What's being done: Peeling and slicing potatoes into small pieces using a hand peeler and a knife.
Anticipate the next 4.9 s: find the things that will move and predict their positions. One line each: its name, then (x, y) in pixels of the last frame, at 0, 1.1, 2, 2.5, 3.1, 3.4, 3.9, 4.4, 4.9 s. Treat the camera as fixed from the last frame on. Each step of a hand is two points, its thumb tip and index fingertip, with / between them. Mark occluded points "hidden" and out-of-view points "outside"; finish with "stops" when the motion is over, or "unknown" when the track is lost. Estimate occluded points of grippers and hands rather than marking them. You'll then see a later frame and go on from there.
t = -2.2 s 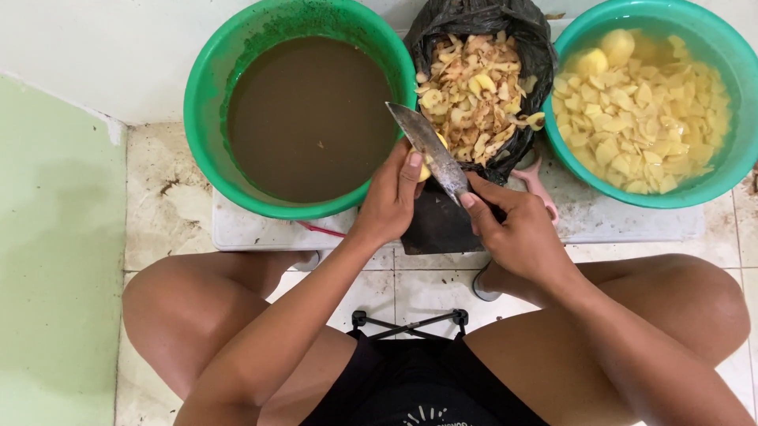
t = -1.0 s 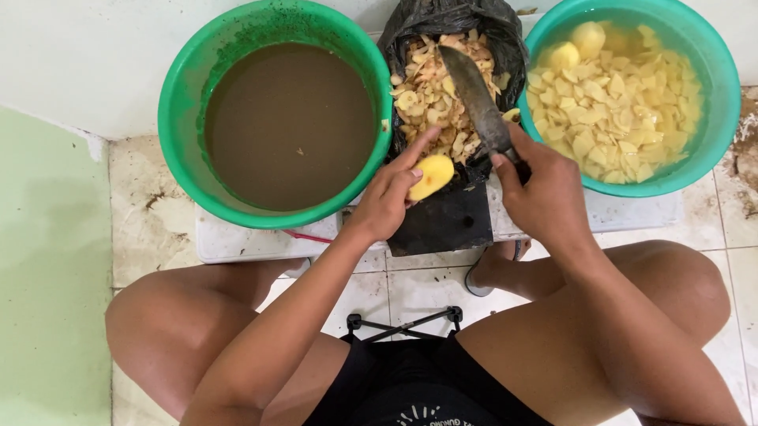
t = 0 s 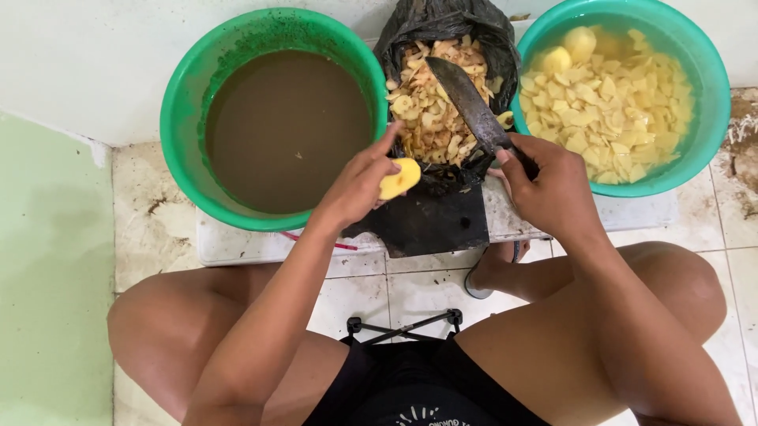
large kitchen knife: (477, 115) (509, 67) (494, 47) (431, 143) (388, 167) (382, 172) (382, 173) (382, 170) (385, 165)
peeled potato: (398, 178) (378, 156) (391, 147) (370, 135) (352, 138) (357, 139) (358, 142) (364, 143) (351, 133)
left hand: (396, 168)/(402, 129) (368, 145)/(394, 125) (377, 139)/(388, 112) (347, 118)/(360, 106) (329, 116)/(350, 117) (327, 121)/(346, 123) (324, 127)/(340, 127) (331, 129)/(353, 130) (318, 117)/(350, 121)
right hand: (501, 156)/(501, 141) (502, 127)/(528, 119) (485, 79)/(488, 97) (456, 175)/(453, 173) (438, 198)/(417, 169) (438, 200)/(414, 178) (444, 202)/(414, 179) (443, 199)/(413, 175) (444, 197)/(416, 171)

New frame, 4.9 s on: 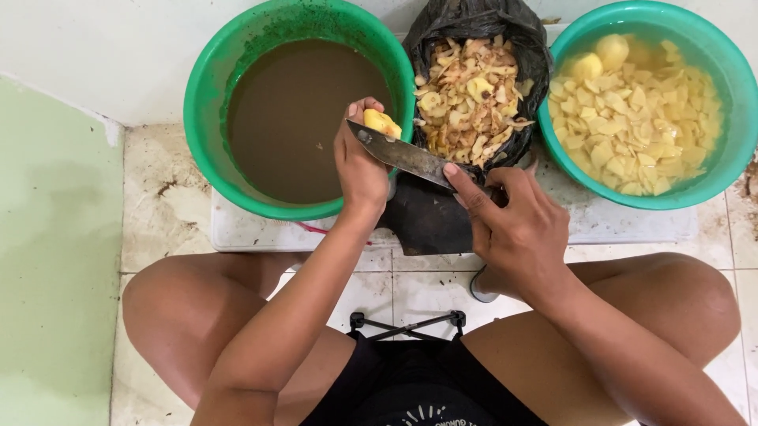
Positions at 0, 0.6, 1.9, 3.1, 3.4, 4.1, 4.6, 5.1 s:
large kitchen knife: (415, 160) (418, 133) (459, 138) (436, 151) (426, 159) (424, 146) (425, 129) (461, 100)
peeled potato: (380, 125) (414, 154) (446, 183) (405, 135) (413, 139) (437, 160) (435, 161) (457, 180)
left hand: (349, 108)/(380, 114) (380, 127)/(409, 136) (448, 144)/(455, 102) (381, 112)/(422, 100) (387, 114)/(431, 104) (400, 133)/(442, 122) (425, 134)/(465, 127) (437, 147)/(466, 127)
right hand: (472, 196)/(447, 168) (472, 178)/(453, 151) (495, 165)/(491, 141) (479, 183)/(473, 155) (474, 189)/(464, 161) (470, 178)/(464, 153) (470, 163)/(466, 136) (497, 139)/(499, 112)

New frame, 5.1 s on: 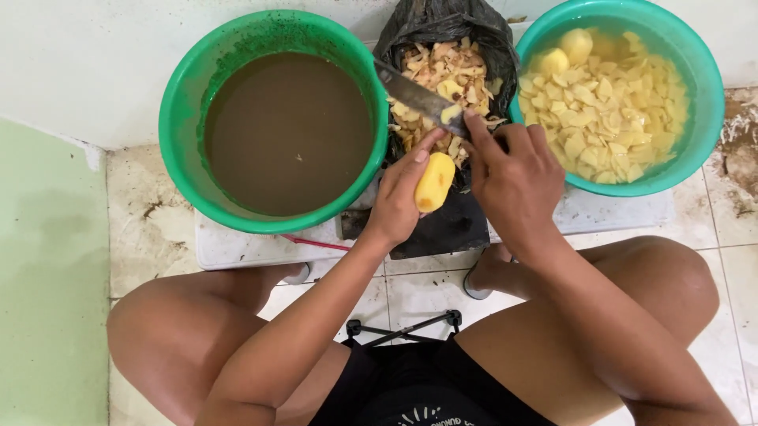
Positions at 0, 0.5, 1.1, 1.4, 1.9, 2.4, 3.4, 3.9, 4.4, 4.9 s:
large kitchen knife: (432, 104) (416, 138) (446, 129) (433, 152) (446, 149) (519, 73) (559, 55) outside outside (621, 38)
peeled potato: (435, 182) (436, 183) (437, 188) (430, 182) (427, 181) (422, 173) (410, 207) (407, 126) (416, 112) (384, 192)
left hand: (412, 151)/(439, 130) (427, 154)/(436, 123) (435, 156)/(445, 118) (436, 157)/(442, 115) (424, 150)/(429, 108) (415, 147)/(444, 126) (424, 184)/(420, 188) (412, 93)/(410, 69) (427, 85)/(413, 52) (395, 170)/(401, 141)
right hand: (470, 139)/(470, 113) (456, 159)/(449, 137) (480, 154)/(478, 127) (472, 168)/(464, 148) (484, 177)/(477, 149) (512, 135)/(528, 128) (519, 119)/(542, 100) (550, 9)/(585, 10) outside (563, 33)/(574, 53)

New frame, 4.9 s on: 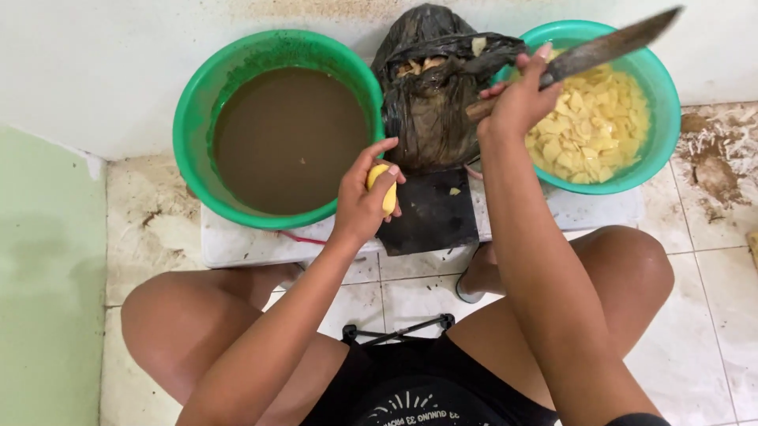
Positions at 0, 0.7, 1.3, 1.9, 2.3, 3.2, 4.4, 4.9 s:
large kitchen knife: (583, 57) (493, 77) (480, 194) (444, 235) (440, 232) (433, 235) (434, 241) (427, 231)
peeled potato: (383, 188) (365, 189) (412, 211) (423, 219) stops
black plastic bag of peels: (434, 92) (442, 149) stops
left hand: (393, 167)/(397, 143) (367, 207)/(364, 153) (411, 226)/(411, 195) (422, 226)/(418, 208) (420, 225)/(415, 209) (414, 225)/(412, 210) stops
right hand: (534, 52)/(546, 70) (484, 123)/(485, 124) (485, 245)/(480, 233) (446, 279)/(454, 258) (441, 283)/(450, 255) (436, 286)/(444, 259) (439, 288)/(448, 269) (426, 275)/(438, 255)

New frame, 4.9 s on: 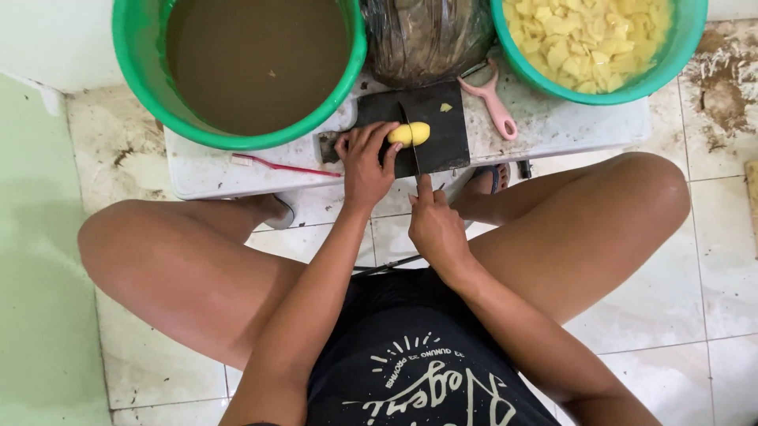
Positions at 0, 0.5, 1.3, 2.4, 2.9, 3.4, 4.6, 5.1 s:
large kitchen knife: (413, 151) (418, 180) (437, 187) (459, 174) (444, 180) (431, 180) (424, 176) (424, 173)
peeled potato: (409, 134) (404, 134) (397, 130) (394, 129) (393, 125) (391, 128) (378, 131) (390, 132)
left hand: (398, 139)/(395, 121) (395, 140)/(393, 122) (399, 138)/(395, 120) (407, 148)/(383, 114) (387, 135)/(387, 114) (389, 138)/(381, 121) (377, 145)/(366, 128) (388, 143)/(378, 127)
right hand: (412, 199)/(425, 178) (424, 230)/(436, 207) (447, 235)/(455, 213) (461, 217)/(468, 196) (450, 223)/(457, 202) (438, 226)/(448, 204) (429, 222)/(439, 202) (430, 220)/(440, 199)

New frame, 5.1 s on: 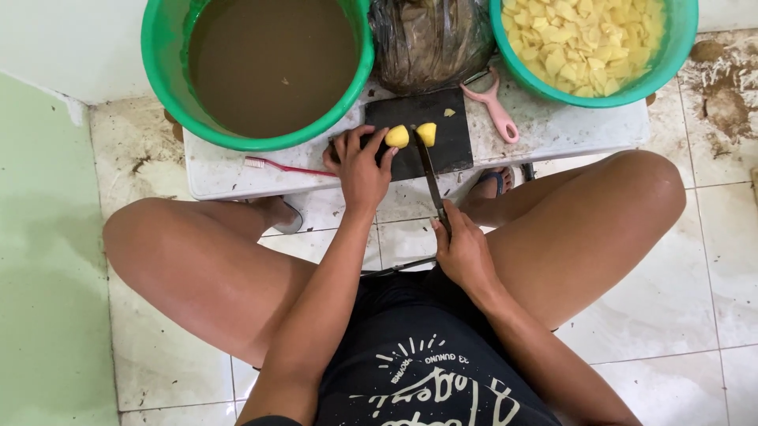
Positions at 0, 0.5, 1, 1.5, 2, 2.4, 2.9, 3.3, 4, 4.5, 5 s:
large kitchen knife: (429, 175) (427, 172) (427, 172) (419, 170) (421, 172) (416, 166) (408, 161) (407, 158) (406, 168) (430, 183) (427, 175)
right hand: (435, 220)/(445, 201) (435, 217)/(442, 197) (433, 218)/(441, 198) (424, 219)/(433, 198) (427, 217)/(436, 196) (422, 211)/(433, 189) (411, 208)/(422, 184) (412, 204)/(426, 183) (407, 211)/(420, 190) (434, 231)/(447, 210) (429, 217)/(439, 197)

